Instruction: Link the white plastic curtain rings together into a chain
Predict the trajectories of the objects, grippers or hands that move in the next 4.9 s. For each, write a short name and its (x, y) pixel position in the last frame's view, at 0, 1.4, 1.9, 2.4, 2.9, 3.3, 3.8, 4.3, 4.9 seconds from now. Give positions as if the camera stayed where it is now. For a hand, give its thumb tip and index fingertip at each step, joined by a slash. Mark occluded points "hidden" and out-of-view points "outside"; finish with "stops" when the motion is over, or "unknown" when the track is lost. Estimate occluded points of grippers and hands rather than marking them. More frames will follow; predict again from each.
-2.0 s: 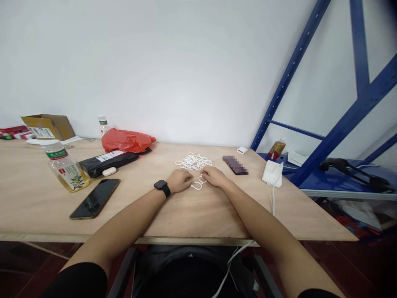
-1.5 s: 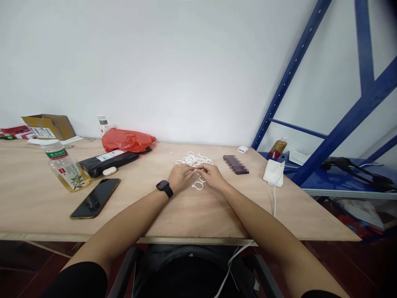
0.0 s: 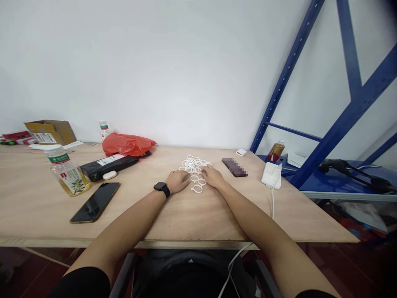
left hand: (190, 180)/(191, 175) (193, 174)/(193, 173) (186, 176)/(185, 177) (191, 173)/(192, 174) (191, 174)/(193, 175) (191, 174)/(192, 175) (187, 171)/(189, 172) (193, 174)/(194, 172) (197, 179)/(195, 169)
right hand: (203, 173)/(201, 172) (197, 173)/(195, 173) (202, 173)/(199, 172) (198, 173)/(195, 165) (199, 172)/(196, 169) (197, 172)/(196, 168) (204, 167)/(201, 163) (197, 172)/(194, 168) (201, 170)/(198, 169)

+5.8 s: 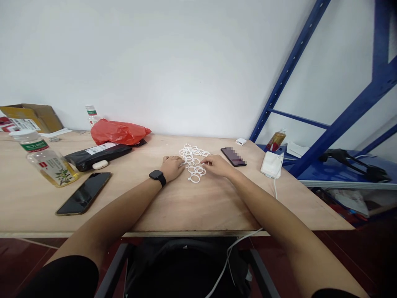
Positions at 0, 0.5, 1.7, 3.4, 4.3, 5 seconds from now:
left hand: (186, 165)/(186, 163) (184, 165)/(184, 164) (187, 161)/(187, 162) (160, 140)/(155, 139) (191, 164)/(192, 161) (192, 161)/(190, 165)
right hand: (205, 165)/(200, 165) (202, 161)/(197, 161) (196, 157)/(194, 157) (194, 159)/(194, 159) (199, 154)/(197, 154) (198, 156)/(199, 153)

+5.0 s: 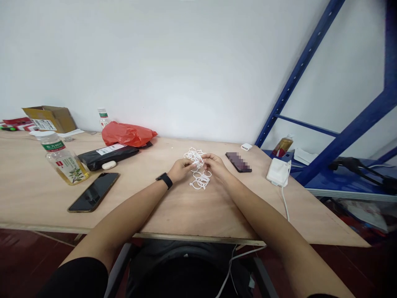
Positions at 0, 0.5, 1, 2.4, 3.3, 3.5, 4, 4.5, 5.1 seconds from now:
left hand: (197, 164)/(195, 168) (189, 155)/(190, 158) (194, 157)/(193, 164) (191, 167)/(189, 169) (198, 172)/(202, 163) (201, 176)/(202, 172) (199, 168)/(199, 164) (198, 164)/(194, 158) (197, 167)/(197, 158)
right hand: (203, 159)/(203, 157) (204, 161)/(201, 161) (196, 168)/(196, 163) (208, 174)/(200, 169) (207, 160)/(204, 156) (212, 165)/(208, 161) (207, 162)/(206, 164) (201, 163)/(199, 160) (202, 165)/(201, 167)

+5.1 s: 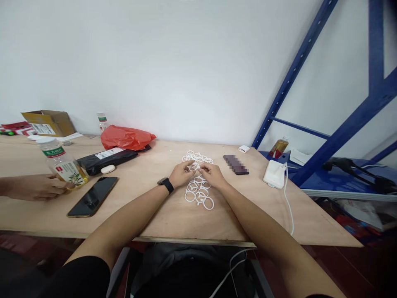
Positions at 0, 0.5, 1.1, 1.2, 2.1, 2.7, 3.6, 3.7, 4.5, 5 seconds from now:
left hand: (194, 171)/(195, 162) (197, 173)/(196, 166) (197, 182)/(195, 180) (199, 183)/(197, 182) (200, 182)/(198, 182) (193, 169)/(194, 163) (196, 168)/(196, 170) (196, 168)/(196, 169) (194, 173)/(194, 174) (192, 165)/(191, 167)
right hand: (199, 169)/(198, 170) (199, 170)/(200, 174) (210, 168)/(206, 162) (209, 168)/(207, 161) (208, 169)/(205, 165) (203, 168)/(200, 169) (198, 169)/(196, 170) (197, 168)/(196, 168) (206, 168)/(206, 169) (197, 171)/(195, 171)

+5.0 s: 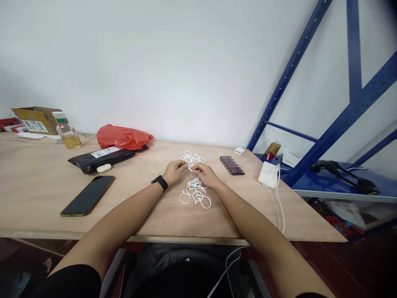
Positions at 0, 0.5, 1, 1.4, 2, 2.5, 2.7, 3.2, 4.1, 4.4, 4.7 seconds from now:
left hand: (189, 165)/(188, 167) (187, 166)/(186, 169) (187, 165)/(186, 166) (190, 165)/(189, 165) (190, 166)/(188, 167) (189, 165)/(188, 167) (190, 168)/(188, 169) (191, 172)/(189, 175) (192, 172)/(191, 172) (184, 175)/(192, 173) (187, 179)/(196, 180)
right hand: (194, 171)/(192, 172) (195, 169)/(193, 170) (193, 169)/(190, 170) (193, 169)/(189, 170) (191, 168)/(188, 169) (191, 166)/(189, 166) (202, 160)/(198, 159) (198, 169)/(195, 168) (191, 171)/(190, 159) (202, 167)/(196, 162) (198, 168)/(192, 164)

